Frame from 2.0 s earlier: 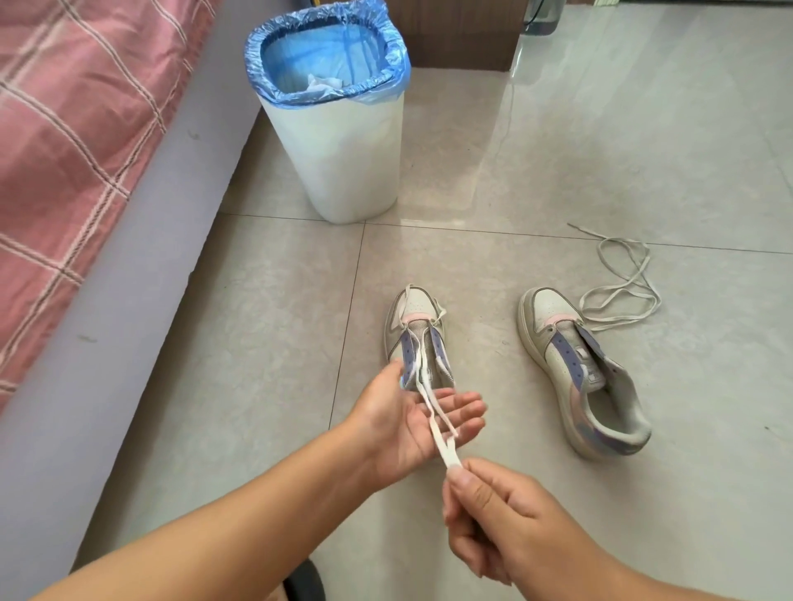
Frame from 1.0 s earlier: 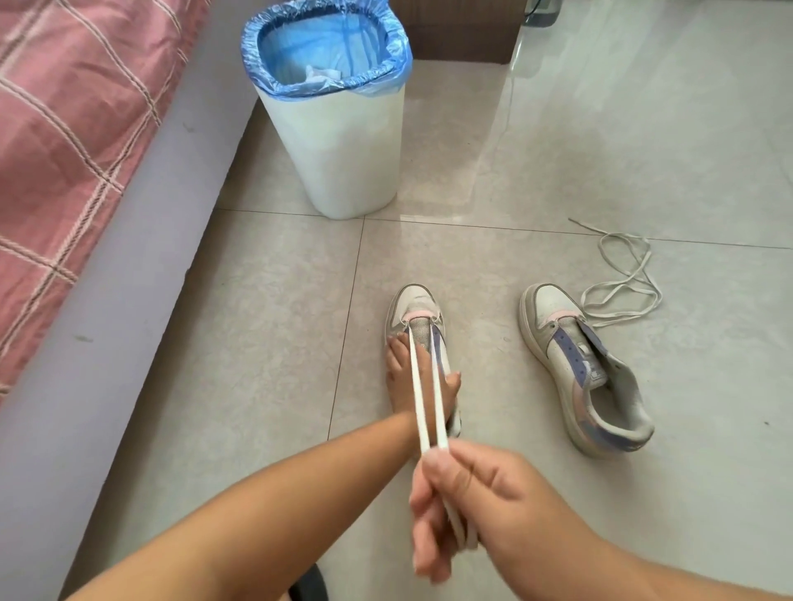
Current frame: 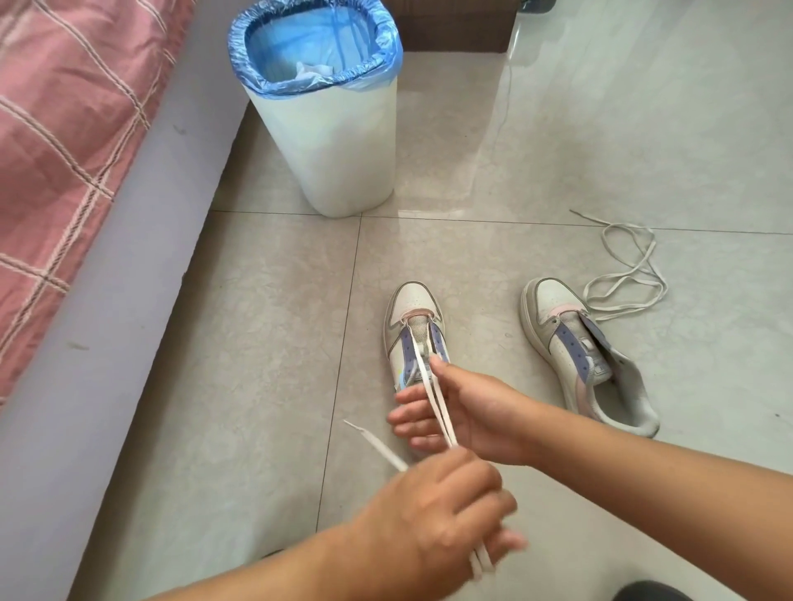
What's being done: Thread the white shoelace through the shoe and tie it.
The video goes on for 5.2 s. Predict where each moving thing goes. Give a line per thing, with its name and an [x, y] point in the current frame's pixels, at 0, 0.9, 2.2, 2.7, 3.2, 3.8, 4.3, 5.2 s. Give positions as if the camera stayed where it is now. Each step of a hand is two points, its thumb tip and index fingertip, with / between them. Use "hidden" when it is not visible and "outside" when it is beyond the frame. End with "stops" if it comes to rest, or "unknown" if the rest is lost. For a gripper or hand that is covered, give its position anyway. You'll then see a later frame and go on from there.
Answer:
white shoelace: [446, 427] [441, 404] [426, 329] [420, 327] [372, 329] [410, 299] [396, 318] [413, 315]
left hand: [506, 513]/[512, 491] [462, 380]/[399, 342] [312, 335]/[314, 360] [280, 365]/[281, 397] [258, 353]/[263, 384] [196, 469]/[192, 490] [340, 343]/[345, 347] [409, 325]/[405, 323]
right hand: [427, 359]/[403, 400] [441, 415]/[435, 444] [606, 334]/[612, 352] [562, 301]/[567, 306] [385, 331]/[394, 326] [448, 268]/[444, 283] [420, 290]/[416, 289] [416, 322]/[414, 319]

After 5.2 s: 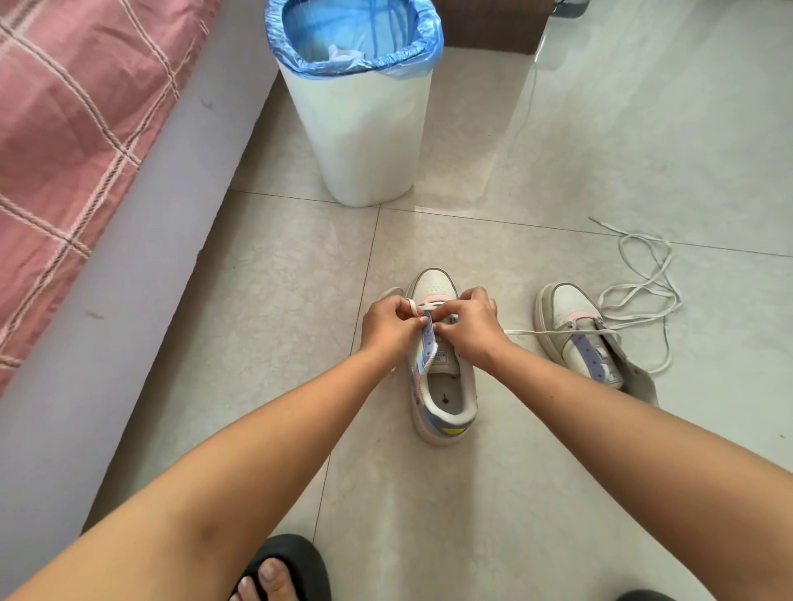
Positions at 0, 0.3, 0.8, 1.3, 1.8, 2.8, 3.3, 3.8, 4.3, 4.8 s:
white and purple sneaker: [439, 357] [438, 357] [433, 357] [426, 351] [421, 352] [425, 351] [425, 349] [422, 356] [420, 357] [428, 359]
white shoelace: [426, 310] [419, 311] [430, 319] [435, 335] [417, 319] [431, 333] [424, 355] [429, 327] [439, 321] [450, 318]
left hand: [425, 319]/[421, 317] [422, 328]/[427, 325] [417, 360]/[397, 350] [416, 357]/[397, 354] [395, 316]/[392, 324] [413, 361]/[396, 353] [410, 357]/[394, 352] [413, 366]/[393, 363] [405, 366]/[388, 363] [403, 365]/[388, 360]
right hand: [432, 317]/[429, 314] [426, 316]/[422, 313] [475, 377]/[451, 360] [504, 419]/[504, 403] [430, 331]/[433, 321] [452, 383]/[449, 381] [450, 484]/[459, 484] [435, 311]/[443, 318] [463, 316]/[471, 334] [491, 315]/[504, 327]

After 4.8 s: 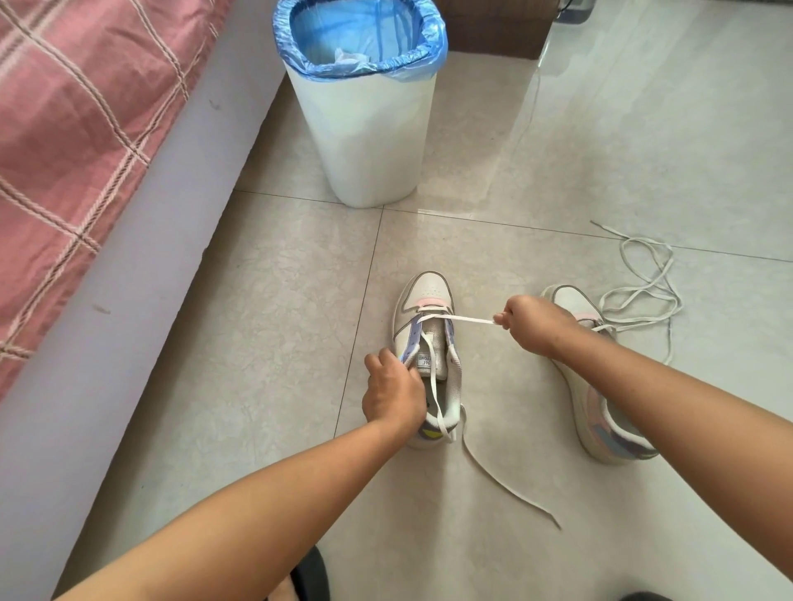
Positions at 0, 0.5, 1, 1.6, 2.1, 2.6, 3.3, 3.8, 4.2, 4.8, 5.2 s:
white and purple sneaker: [429, 358] [392, 347] [383, 350] [368, 352] [375, 359] [376, 357] [370, 353] [369, 352] [388, 356] [424, 363] [420, 362]
white shoelace: [451, 318] [421, 305] [438, 296] [446, 310] [412, 331] [399, 320] [391, 315] [389, 316] [424, 313] [458, 327] [437, 324]
left hand: [404, 364]/[390, 359] [377, 355]/[358, 351] [361, 352]/[343, 343] [343, 353]/[332, 352] [364, 321]/[360, 320] [386, 324]/[386, 317] [383, 323]/[384, 315] [385, 320]/[385, 315] [412, 315]/[411, 315] [439, 323]/[434, 324] [399, 313]/[407, 317]
right hand: [493, 315]/[505, 328] [510, 313]/[521, 317] [639, 248]/[630, 243] [698, 298]/[688, 312] [506, 313]/[503, 302] [401, 329]/[414, 311] [390, 315]/[401, 300] [388, 317]/[402, 308] [417, 320]/[426, 310] [445, 339]/[466, 335] [438, 342]/[450, 336]

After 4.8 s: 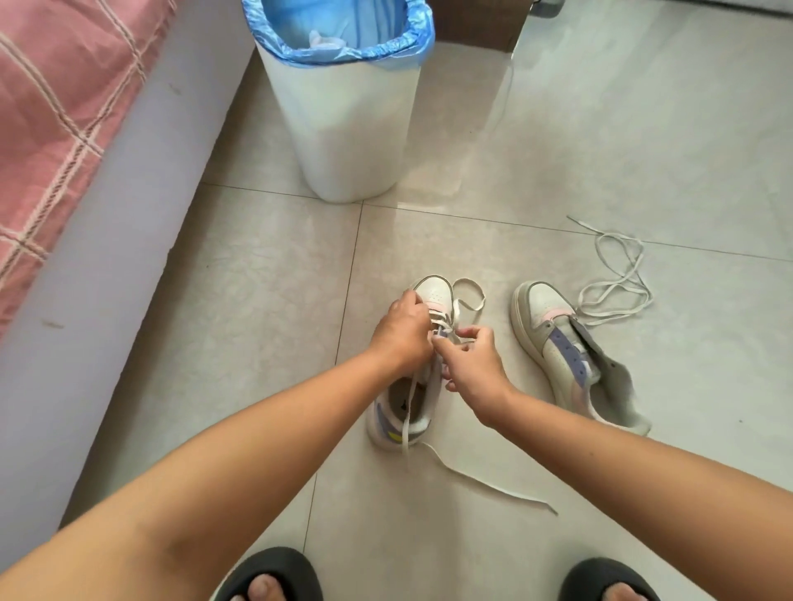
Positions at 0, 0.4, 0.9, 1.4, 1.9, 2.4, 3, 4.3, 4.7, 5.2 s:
white and purple sneaker: [415, 366] [411, 365] [395, 371] stops
white shoelace: [446, 326] [431, 326] [418, 336] [431, 331] [434, 331] [431, 333] [432, 334] [410, 336] [389, 334] [390, 343]
left hand: [428, 324]/[422, 324] [390, 317]/[400, 321] [388, 319]/[396, 329] [388, 327]/[376, 347] [384, 340]/[364, 354] [383, 338]/[366, 354] [383, 342]/[366, 358] [336, 343]/[335, 357] [345, 314]/[352, 332] [375, 367]/[365, 380]
right hand: [434, 340]/[455, 335] [427, 343]/[440, 337] [425, 304]/[427, 317] [509, 257]/[516, 279] [510, 267]/[514, 288] [509, 308]/[521, 305] [510, 309]/[504, 301] [486, 313]/[482, 315] [434, 317]/[443, 326] [415, 360]/[430, 354]

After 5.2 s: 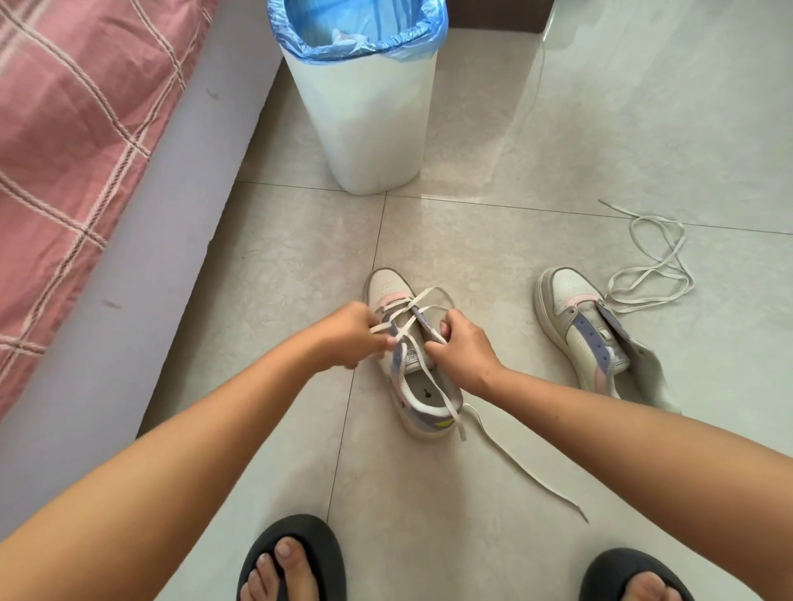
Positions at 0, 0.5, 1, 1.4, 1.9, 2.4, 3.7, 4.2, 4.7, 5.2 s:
white and purple sneaker: [413, 353] [415, 350] [417, 351] [417, 351] [423, 351] [418, 350] [427, 348] stops
white shoelace: [406, 326] [399, 339] [404, 334] [422, 325] [424, 327] [417, 339] [404, 283] [392, 279] [415, 309] [413, 308]
left hand: [391, 349]/[381, 360] [296, 460]/[294, 468] [295, 443]/[290, 451] [383, 334]/[369, 343] [416, 327]/[398, 340] [396, 366]/[382, 374] [260, 244]/[263, 264] [205, 259]/[207, 251] [399, 290]/[397, 297] [410, 313]/[405, 307]
right hand: [432, 344]/[446, 337] [432, 343]/[448, 327] [435, 290]/[438, 301] [452, 310]/[458, 305] [441, 334]/[459, 317] [448, 330]/[453, 316] [450, 293]/[450, 299] [439, 293]/[438, 296] [433, 321]/[431, 318] [423, 319]/[422, 315]

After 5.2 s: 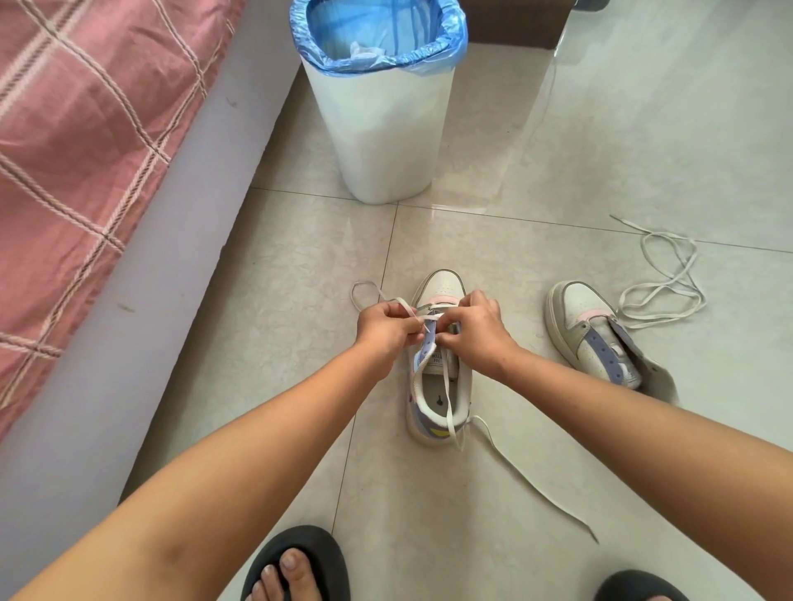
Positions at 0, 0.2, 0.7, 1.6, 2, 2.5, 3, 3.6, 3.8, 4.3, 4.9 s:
white shoelace: [424, 318] [424, 319] [435, 336] [443, 376] [432, 369] [429, 362] [433, 395] [417, 412] [419, 407] [461, 349] [529, 323]
left hand: [421, 323]/[416, 318] [424, 321]/[421, 314] [432, 319]/[416, 309] [426, 355]/[405, 343] [425, 363]/[410, 341] [401, 287]/[417, 312] [416, 365]/[401, 362] [429, 360]/[433, 350] [405, 354]/[413, 349] [340, 390]/[385, 369] [472, 360]/[456, 347]
right hand: [434, 329]/[433, 326] [432, 330]/[430, 324] [438, 331]/[435, 334] [481, 407]/[480, 395] [440, 356]/[446, 349] [444, 362]/[450, 354] [450, 481]/[454, 474] [431, 409]/[430, 426] [424, 410]/[432, 430] [564, 327]/[564, 341] [661, 316]/[657, 317]

